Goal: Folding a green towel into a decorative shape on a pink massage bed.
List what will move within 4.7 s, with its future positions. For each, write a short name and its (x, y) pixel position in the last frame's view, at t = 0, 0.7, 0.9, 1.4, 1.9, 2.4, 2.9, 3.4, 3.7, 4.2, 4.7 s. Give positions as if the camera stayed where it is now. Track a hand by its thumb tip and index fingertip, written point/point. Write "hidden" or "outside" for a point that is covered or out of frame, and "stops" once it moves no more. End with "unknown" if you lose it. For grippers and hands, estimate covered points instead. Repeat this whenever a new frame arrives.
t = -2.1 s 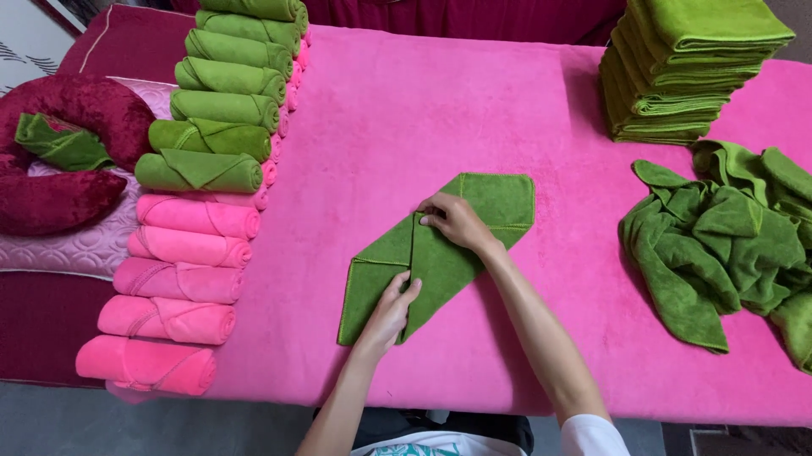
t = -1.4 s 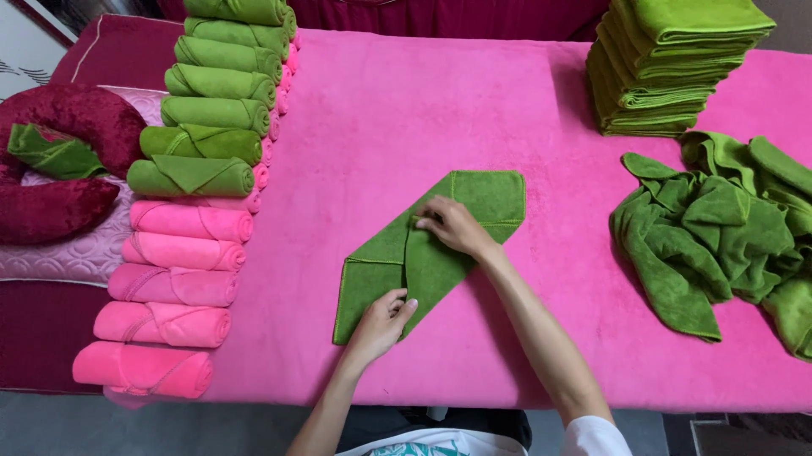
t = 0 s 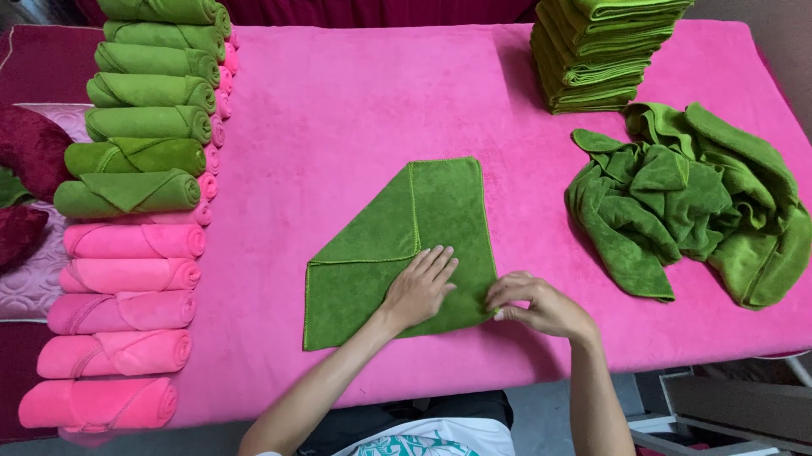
green towel: (406, 257) (406, 257) (404, 255) (396, 252) (395, 251) (395, 251) (396, 250) (395, 247) stops
left hand: (455, 286)/(458, 262) (485, 251)/(483, 227) (490, 261)/(493, 234) (478, 251)/(487, 231) (467, 236)/(473, 210) (471, 242)/(474, 216) (429, 251)/(431, 233) (416, 230)/(431, 228) (397, 242)/(422, 244) (379, 248)/(394, 246) (465, 200)/(465, 176)
right hand: (493, 317)/(484, 313) (495, 307)/(486, 305) (480, 291)/(472, 288) (441, 257)/(433, 252) (447, 258)/(440, 255) (435, 248)/(427, 244) (414, 237)/(407, 231) (394, 213)/(386, 210) (409, 223)/(402, 217) (419, 232)/(410, 226) (424, 241)/(416, 235)

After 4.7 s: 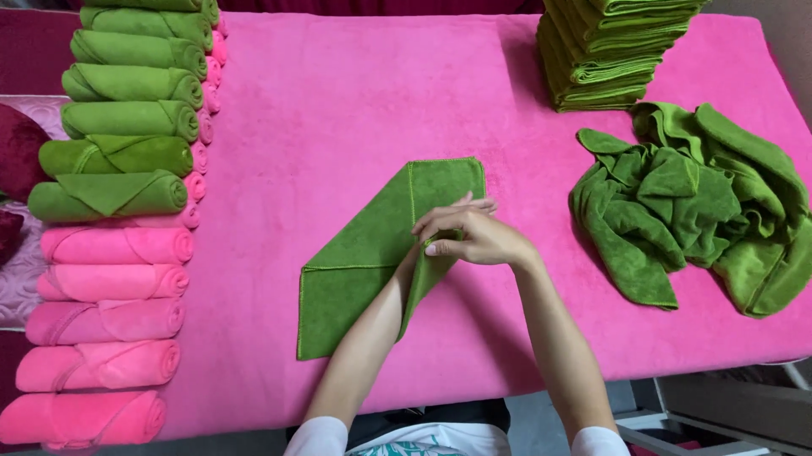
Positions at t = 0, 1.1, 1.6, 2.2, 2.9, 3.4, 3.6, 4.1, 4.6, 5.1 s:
green towel: (393, 256) (395, 253) (391, 253) (389, 251) (386, 242) stops
left hand: (470, 210)/(469, 184) (359, 284)/(390, 286) (350, 303)/(365, 300) (354, 325)/(364, 313) (360, 191)/(365, 185) stops
right hand: (427, 254)/(418, 248) (381, 224)/(381, 218) (367, 216)/(367, 210) (364, 217)/(368, 208) (367, 207)/(390, 183) (374, 211)/(393, 190) (417, 211)/(426, 190) (450, 211)/(449, 185) (460, 210)/(458, 193) (456, 204)/(459, 189)

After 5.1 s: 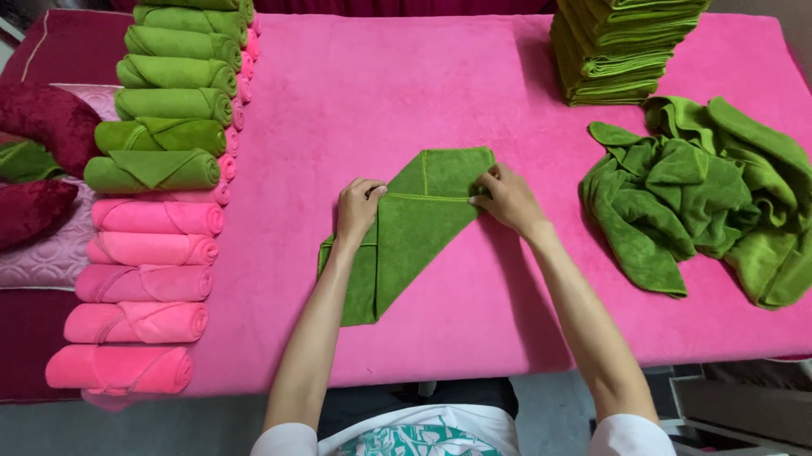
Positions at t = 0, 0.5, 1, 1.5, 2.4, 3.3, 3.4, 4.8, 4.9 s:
left hand: (384, 189)/(385, 185) (380, 189)/(381, 184) (380, 188)/(382, 184) (378, 189)/(380, 185) (381, 188)/(381, 183) (378, 187)/(383, 182) (378, 185)/(382, 180) (381, 314)/(383, 295) (382, 316)/(385, 300)
right hand: (472, 201)/(475, 187) (443, 228)/(453, 200) (461, 211)/(467, 192) (458, 213)/(477, 192) (369, 296)/(386, 240) (442, 210)/(459, 189) (442, 212)/(460, 191) (374, 230)/(374, 200) (375, 230)/(374, 200)

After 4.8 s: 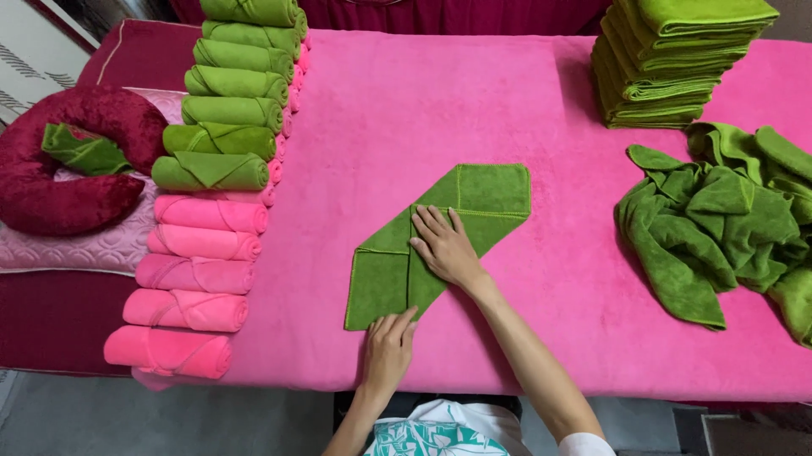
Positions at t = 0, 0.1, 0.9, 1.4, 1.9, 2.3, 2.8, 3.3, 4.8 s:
left hand: (412, 325)/(414, 306) (412, 327)/(416, 311) (414, 327)/(420, 311) (416, 331)/(419, 313) (409, 333)/(421, 314) (435, 226)/(432, 207) (433, 220)/(429, 204) (413, 217)/(417, 210) (413, 210)/(413, 206)
right hand: (410, 242)/(412, 213) (411, 242)/(412, 213) (518, 212)/(520, 195) (467, 253)/(458, 238) (441, 315)/(431, 286) (433, 318)/(430, 286) (419, 343)/(409, 320) (515, 218)/(528, 200) (500, 236)/(498, 214)

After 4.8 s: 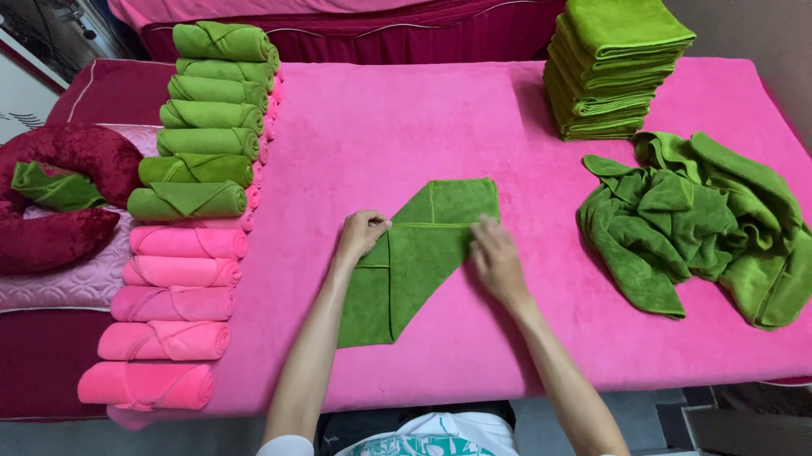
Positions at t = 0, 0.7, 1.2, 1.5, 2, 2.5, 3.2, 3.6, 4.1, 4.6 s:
left hand: (389, 226)/(388, 222) (389, 228)/(388, 225) (387, 226)/(384, 224) (387, 225)/(385, 223) (385, 221)/(380, 215) (383, 217)/(375, 210) (382, 216)/(378, 213) (381, 303)/(382, 300) (383, 325)/(393, 317) (379, 328)/(390, 312)
right hand: (473, 244)/(469, 224) (460, 285)/(428, 269) (430, 270)/(420, 266) (439, 271)/(422, 262) (439, 268)/(423, 259) (437, 268)/(423, 256) (436, 259)/(423, 251) (431, 262)/(418, 251) (428, 257)/(414, 248) (427, 265)/(419, 248)

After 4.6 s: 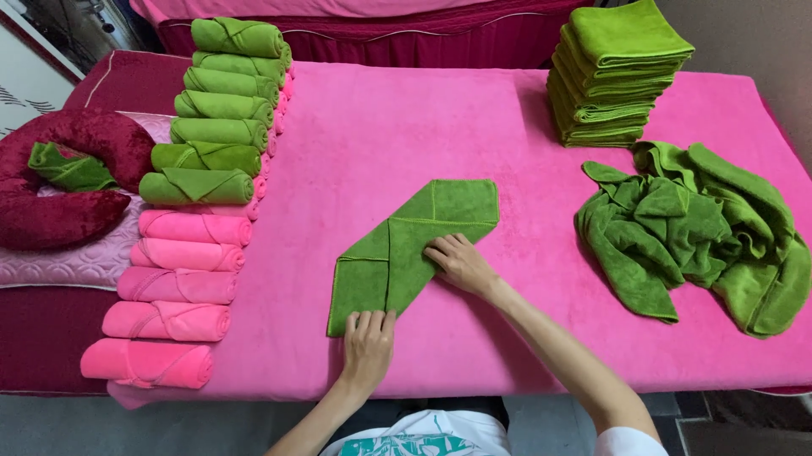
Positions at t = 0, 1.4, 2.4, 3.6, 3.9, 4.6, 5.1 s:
green towel: (409, 255) (428, 246) (447, 212) (444, 223) stops
left hand: (382, 325)/(393, 311) (419, 137)/(434, 149) (410, 210)/(398, 206) (426, 284)/(411, 268) (435, 295)/(415, 267) (459, 247)/(459, 224) (452, 250)/(446, 223)
right hand: (431, 266)/(424, 250) (437, 213)/(432, 221) (473, 227)/(500, 203) (475, 291)/(480, 272) (466, 300)/(465, 285) (467, 257)/(472, 233) (456, 257)/(465, 233)

